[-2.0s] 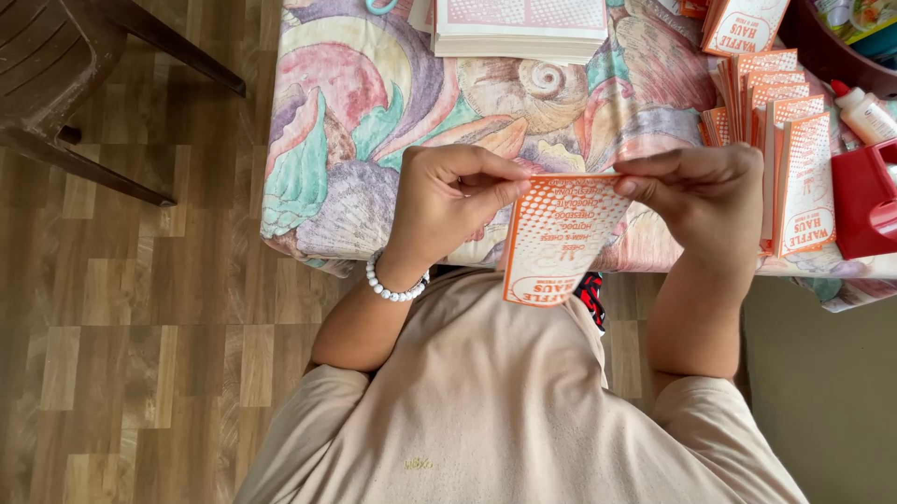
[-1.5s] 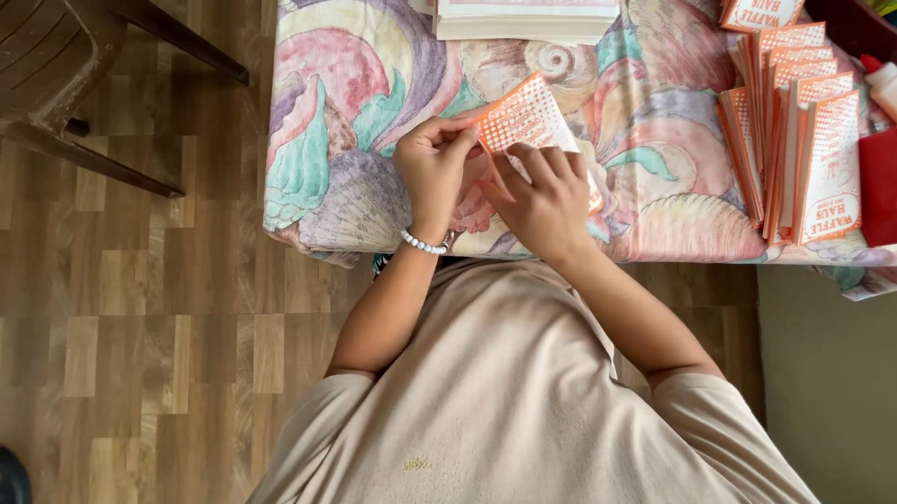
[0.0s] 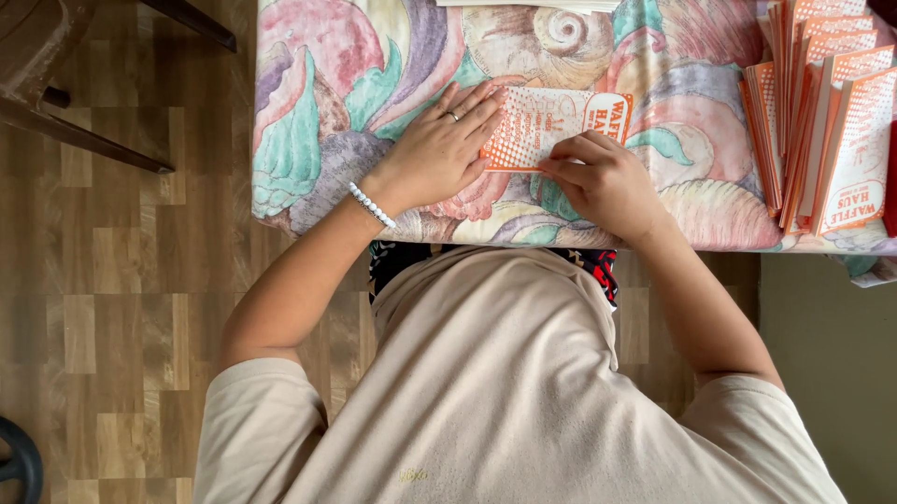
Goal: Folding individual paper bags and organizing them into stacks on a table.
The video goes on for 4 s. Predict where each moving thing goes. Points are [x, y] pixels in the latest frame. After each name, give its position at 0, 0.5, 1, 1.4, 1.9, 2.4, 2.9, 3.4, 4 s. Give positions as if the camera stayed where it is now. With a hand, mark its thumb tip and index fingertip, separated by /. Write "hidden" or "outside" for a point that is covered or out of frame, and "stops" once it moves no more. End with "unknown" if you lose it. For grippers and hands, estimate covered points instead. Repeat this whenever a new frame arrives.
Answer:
orange and white Waffle Haus paper bag: [555, 130] [553, 130] [555, 127] [556, 129] [558, 123] [580, 145] [590, 189] [544, 176] [542, 174]
left hand: [491, 161]/[507, 110] [490, 165]/[509, 104] [494, 169]/[505, 107] [492, 168]/[507, 109] [497, 164]/[502, 157] [528, 117]/[544, 95] [529, 87]/[542, 82] [499, 90]/[501, 91] [483, 69]/[488, 95]
right hand: [548, 165]/[540, 166] [567, 165]/[549, 166] [596, 155]/[564, 149] [584, 174]/[581, 168] [561, 165]/[564, 146] [649, 106]/[647, 107] [629, 87]/[626, 73] [568, 96]/[565, 89] [579, 87]/[560, 84]

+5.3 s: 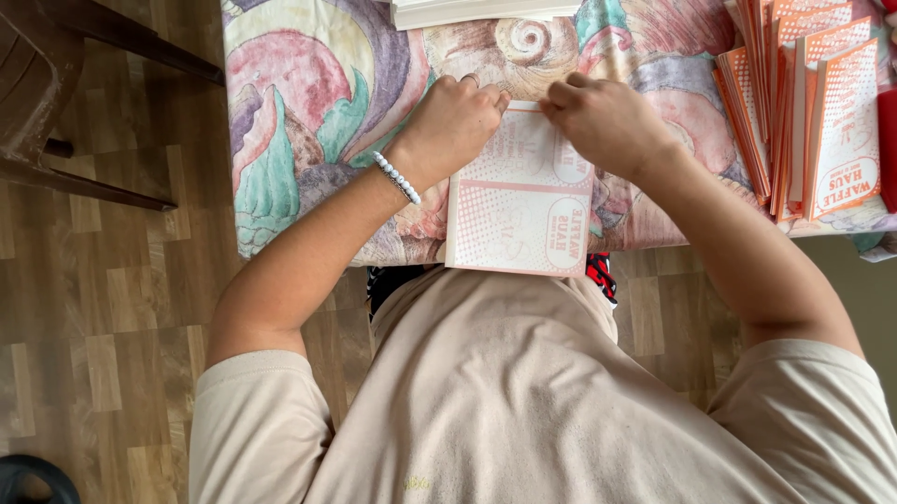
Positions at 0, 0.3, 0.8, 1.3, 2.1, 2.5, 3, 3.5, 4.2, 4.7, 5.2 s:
orange and white Waffle Haus paper bag: [520, 188] [521, 187] [523, 185] [524, 193] [555, 168] [567, 174] [540, 277] [530, 226] [550, 273] [499, 151] [508, 168]
left hand: [484, 107]/[492, 108] [481, 108]/[514, 92] [500, 107]/[511, 105] [488, 104]/[505, 113] [468, 163]/[470, 142] [472, 170]/[473, 159] [510, 205]/[520, 224] [481, 219]/[464, 182] [500, 259]/[484, 229] [439, 151]/[438, 144] [462, 201]/[458, 166]
right hand: [564, 116]/[547, 106] [574, 110]/[564, 110] [631, 120]/[595, 106] [587, 168]/[634, 105] [603, 166]/[624, 154] [618, 174]/[641, 159] [571, 246]/[571, 97] [549, 208]/[570, 134] [602, 235]/[620, 213] [478, 196]/[489, 174] [493, 206]/[501, 212]

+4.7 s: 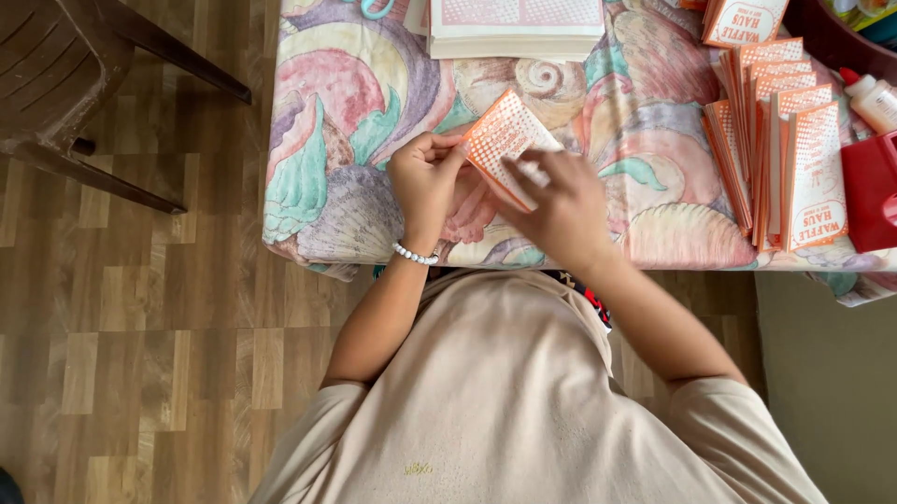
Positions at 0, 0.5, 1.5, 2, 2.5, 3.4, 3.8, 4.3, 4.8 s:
orange and white Waffle Haus paper bag: [516, 150] [521, 169] [520, 167] [520, 169] [519, 165] [522, 168] [539, 186] [809, 163] [765, 171]
stack of folded orange paper bags: [781, 154] [781, 154] [781, 154] [781, 154] [781, 154] [781, 154] [781, 154] [781, 154] [759, 146]
left hand: [462, 148]/[462, 141] [477, 196]/[477, 165] [476, 209]/[485, 166] [472, 204]/[484, 163] [475, 205]/[484, 163] [474, 206]/[478, 162] [492, 213]/[525, 145] [557, 187]/[544, 145] [781, 157]/[719, 128]
right hand: [494, 188]/[506, 168] [506, 202]/[512, 208] [484, 172]/[484, 132] [569, 158]/[571, 134] [570, 202]/[543, 198] [577, 148]/[587, 133] [529, 156]/[532, 149] [829, 140]/[829, 140] [757, 159]/[820, 143]

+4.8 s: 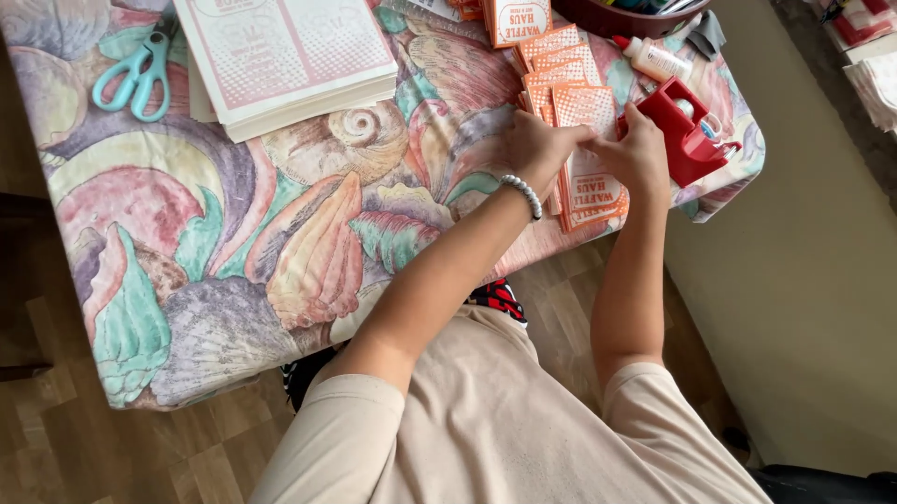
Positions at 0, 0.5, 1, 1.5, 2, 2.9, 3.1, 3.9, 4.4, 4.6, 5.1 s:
stack of folded orange paper bags: [575, 129] [586, 127] [580, 68] [602, 72] [605, 81] [588, 85] [575, 114] [527, 146] [547, 152] [569, 144] [593, 112]
left hand: [591, 138]/[537, 123] [573, 148]/[535, 117] [572, 59]/[557, 32] [578, 108]/[560, 22] [583, 114]/[563, 50] [560, 87]/[546, 87] [566, 107]/[554, 101] [503, 64]/[497, 106] [567, 93]/[535, 68] [553, 119]/[570, 72] [562, 131]/[561, 86]
right hand: [579, 139]/[623, 108] [569, 138]/[605, 115] [614, 64]/[647, 2] [595, 119]/[656, 22] [690, 94]/[760, 17] [609, 109]/[619, 31] [618, 79]/[616, 53] [573, 131]/[586, 113] [547, 126]/[588, 74] [589, 125]/[605, 71] [577, 156]/[670, 77]

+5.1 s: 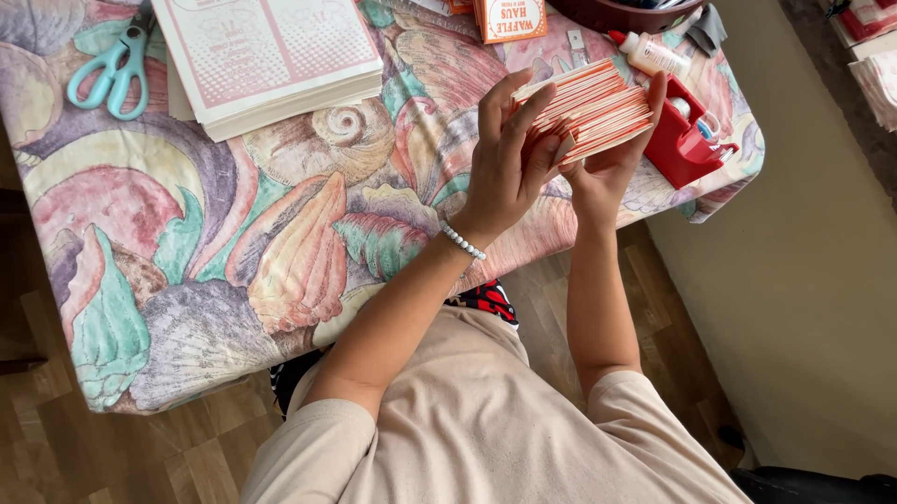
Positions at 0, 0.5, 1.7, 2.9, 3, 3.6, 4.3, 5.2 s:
stack of folded orange paper bags: [582, 115] [577, 116] [572, 120] [564, 118] [561, 118] [572, 120] [583, 123] [587, 129]
left hand: [550, 134]/[548, 87] [566, 169]/[535, 81] [592, 188]/[539, 59] [554, 168]/[518, 65] [562, 165]/[518, 65] [554, 161]/[527, 71] [554, 165]/[534, 123] [561, 121]/[538, 126]
right hand: [567, 160]/[664, 77] [588, 163]/[603, 146] [575, 179]/[593, 191] [569, 180]/[576, 160] [564, 179]/[564, 170] [567, 169]/[668, 104] [566, 194]/[581, 138] [607, 163]/[641, 86]

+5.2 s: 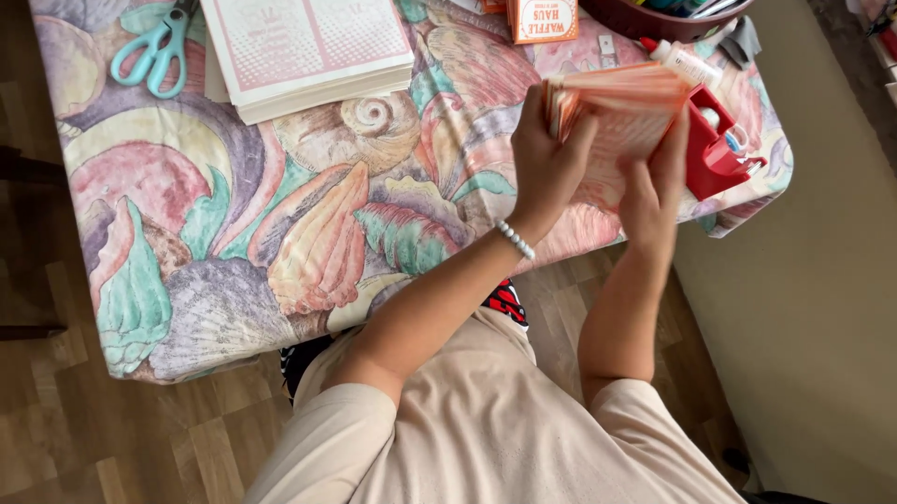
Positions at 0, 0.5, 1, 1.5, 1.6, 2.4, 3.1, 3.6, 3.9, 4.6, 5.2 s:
stack of folded orange paper bags: [617, 126] [603, 124] [584, 125] stops
unfolded printed paper sheet: [306, 31] [306, 31] [306, 31] [306, 31] [306, 31] [306, 31] [306, 31] [306, 31] [295, 19] [296, 20] [305, 2]
left hand: [589, 118]/[566, 122] [594, 128]/[561, 93] [465, 97]/[433, 22] [141, 169]/[78, 119] [154, 183]/[85, 145] [219, 261]/[171, 225] [225, 265]/[188, 237] [202, 215]/[196, 197] [199, 133]/[203, 126] [286, 64]/[287, 78] [293, 69]/[284, 109]
right hand: [632, 165]/[672, 88] [642, 110]/[650, 58] [492, 52]/[506, 26] [460, 143]/[474, 82] [526, 163]/[571, 117] [579, 131]/[622, 107] [616, 182]/[658, 163] [332, 87]/[298, 81] [328, 67]/[333, 85] [317, 100]/[305, 47] [344, 28]/[365, 47]

